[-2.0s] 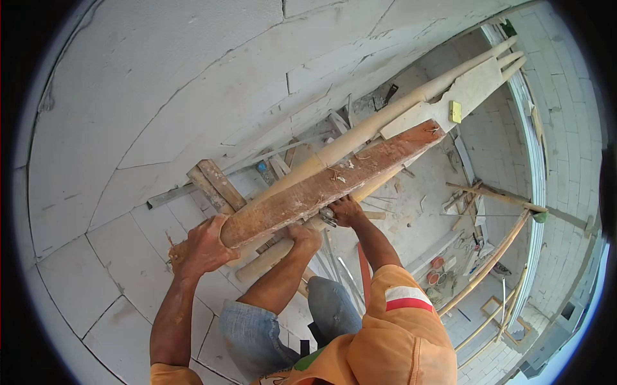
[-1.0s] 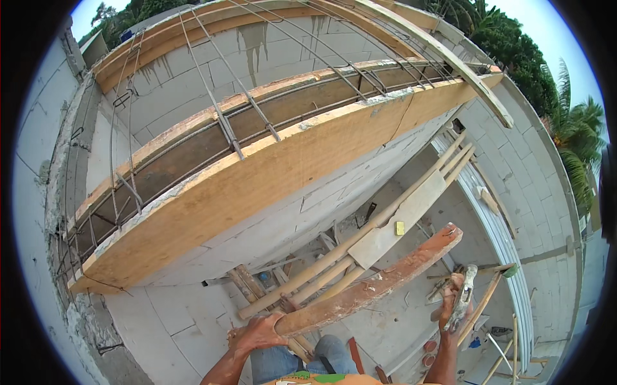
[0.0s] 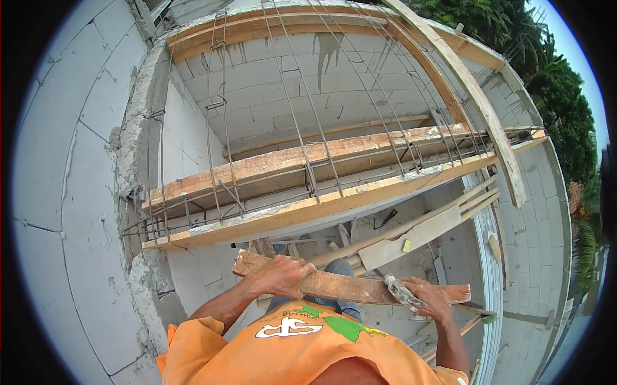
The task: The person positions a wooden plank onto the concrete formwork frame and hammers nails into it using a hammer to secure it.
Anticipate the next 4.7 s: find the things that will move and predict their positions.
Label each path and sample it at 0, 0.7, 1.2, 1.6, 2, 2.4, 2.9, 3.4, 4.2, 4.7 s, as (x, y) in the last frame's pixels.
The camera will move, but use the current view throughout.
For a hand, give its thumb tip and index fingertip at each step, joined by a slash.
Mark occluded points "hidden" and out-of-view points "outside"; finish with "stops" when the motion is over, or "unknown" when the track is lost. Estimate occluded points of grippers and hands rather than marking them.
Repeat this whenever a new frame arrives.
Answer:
reddish cement-stained wooden plank: (349, 289) (349, 266) (355, 230) (335, 199) (377, 111) (384, 93) (343, 78) (330, 70) (317, 80) (318, 79)
claw hammer with wooden handle: (407, 296) (405, 256) (407, 242) (403, 232) (445, 188) (423, 114) (367, 79) (351, 70) (334, 82) (335, 82)
left hand: (298, 297)/(309, 271) (299, 283)/(302, 256) (310, 222)/(311, 201) (295, 188)/(303, 166) (310, 144)/(299, 116) (301, 175)/(280, 159) (300, 176)/(279, 159) (305, 177)/(279, 164) unknown
right hand: (403, 302)/(396, 286) (410, 276)/(388, 253) (410, 257)/(392, 241) (396, 251)/(387, 227) (423, 192)/(417, 173) (398, 94)/(395, 102) (339, 59)/(337, 68) (327, 52)/(328, 58) (315, 64)/(313, 68) (315, 65)/(313, 73)

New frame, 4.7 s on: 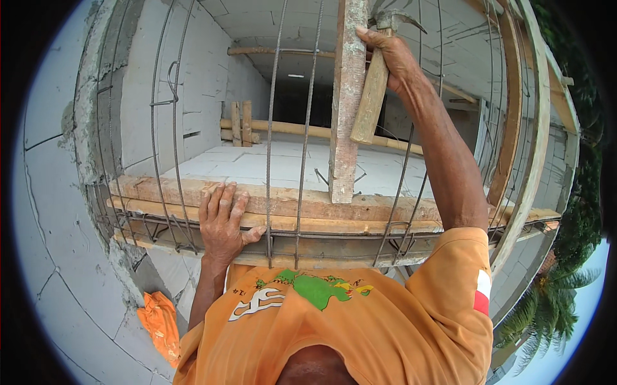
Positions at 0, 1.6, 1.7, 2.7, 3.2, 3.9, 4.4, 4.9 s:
reddish cement-stained wooden plank: (351, 53) (369, 30) (371, 30) (374, 30) (378, 36) (379, 35) (376, 31) (373, 34)
claw hammer with wooden handle: (377, 72) (386, 80) (386, 81) (385, 84) (389, 87) (387, 88) (379, 89) (377, 88)
left hand: (267, 229)/(243, 197) outside/(390, 15) outside/(391, 15) (360, 2)/(387, 16) (369, 6)/(398, 20) (360, 6)/(396, 29) stops
right hand: (357, 31)/(350, 36) (376, 38)/(371, 48) (376, 39)/(373, 49) (371, 40)/(371, 52) (379, 44)/(378, 56) (373, 46)/(371, 58) (368, 47)/(373, 59) (370, 45)/(372, 54)

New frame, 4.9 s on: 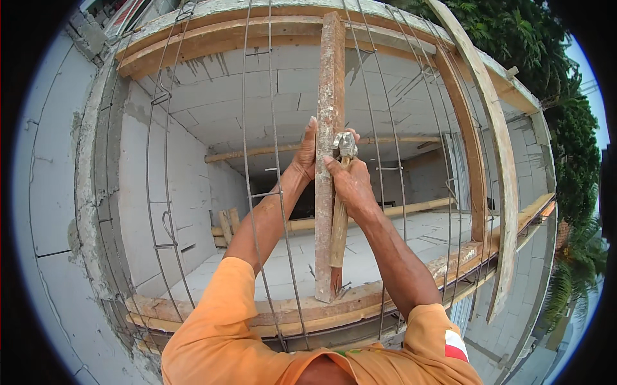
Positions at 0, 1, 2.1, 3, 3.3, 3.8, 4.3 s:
reddish cement-stained wooden plank: (328, 144) (319, 163) (329, 145) (298, 144) (295, 149) (311, 148) (328, 140)
claw hammer with wooden handle: (342, 195) (342, 192) (355, 196) (330, 186) (328, 189) (339, 193) (339, 191)
left hand: (314, 120)/(348, 130) (321, 115)/(327, 116) (339, 125)/(317, 113) (302, 123)/(294, 116) (295, 124)/(292, 116) (305, 120)/(311, 114) (320, 121)/(345, 129)
right hand: (327, 159)/(332, 163) (323, 155)/(319, 170) (340, 162)/(339, 169) (307, 168)/(314, 160) (302, 168)/(307, 169) (314, 168)/(317, 172) (325, 173)/(340, 171)

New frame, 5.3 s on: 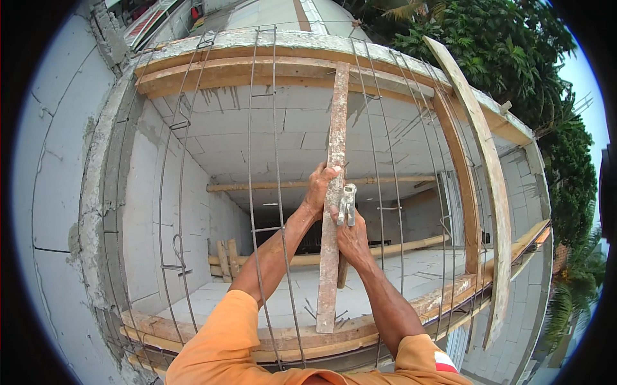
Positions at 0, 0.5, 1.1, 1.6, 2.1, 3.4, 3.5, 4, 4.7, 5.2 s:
claw hammer with wooden handle: (345, 229) (353, 229) (416, 120) (393, 75) (366, 70) (398, 118) (404, 123) (426, 132) (375, 129) (373, 128)
left hand: (335, 167)/(340, 168) (342, 168)/(339, 162) (345, 169)/(340, 163) (343, 170)/(337, 162) (343, 171)/(333, 162) (345, 175)/(338, 165) (344, 175)/(336, 166) (340, 172)/(337, 167) (336, 173)/(333, 171) (333, 173)/(330, 170)
right hand: (335, 210)/(337, 211) (341, 209)/(344, 216) (392, 91)/(395, 96) (378, 52)/(380, 59) (356, 52)/(358, 58) (392, 94)/(393, 96) (400, 98)/(401, 100) (424, 112)/(423, 112) (382, 112)/(377, 117) (374, 109)/(372, 114)

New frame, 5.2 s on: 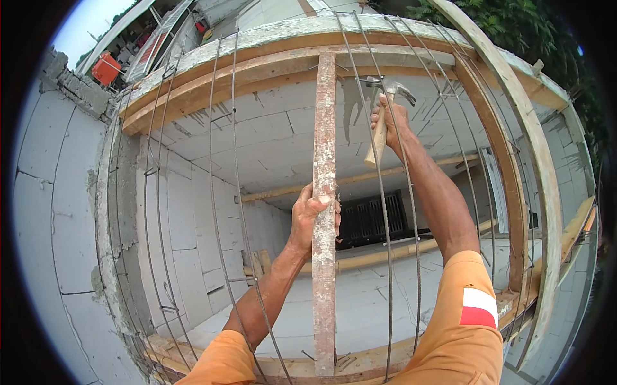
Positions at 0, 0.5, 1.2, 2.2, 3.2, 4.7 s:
reddish cement-stained wooden plank: (324, 210) (321, 212) (325, 213) (323, 211) (321, 212) (345, 228)
claw hammer with wooden handle: (382, 119) (380, 117) (354, 125) (366, 124) (363, 123) (480, 189)
left hand: (323, 197)/(325, 189) (323, 197)/(326, 187) (324, 196)/(323, 180) (320, 198)/(317, 179) (316, 194)/(312, 175) (338, 187)/(344, 186)
right hand: (379, 95)/(378, 102) (380, 94)/(379, 99) (362, 95)/(362, 103) (361, 109)/(361, 115) (351, 101)/(353, 107) (460, 156)/(463, 159)

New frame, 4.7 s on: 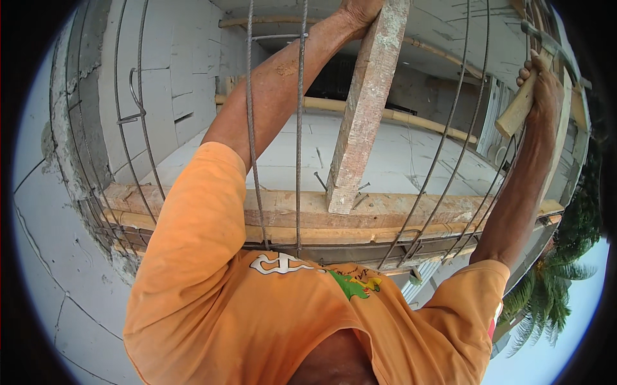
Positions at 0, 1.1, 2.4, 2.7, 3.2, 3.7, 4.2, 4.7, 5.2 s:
reddish cement-stained wooden plank: (384, 38) (371, 18) (370, 5) (368, 3) (365, 8) (362, 8) (368, 10) stops
claw hammer with wooden handle: (532, 85) (483, 31) outside outside outside outside outside outside outside
right hand: (529, 48)/(527, 52) (477, 12)/(481, 16) outside outside outside outside outside outside outside

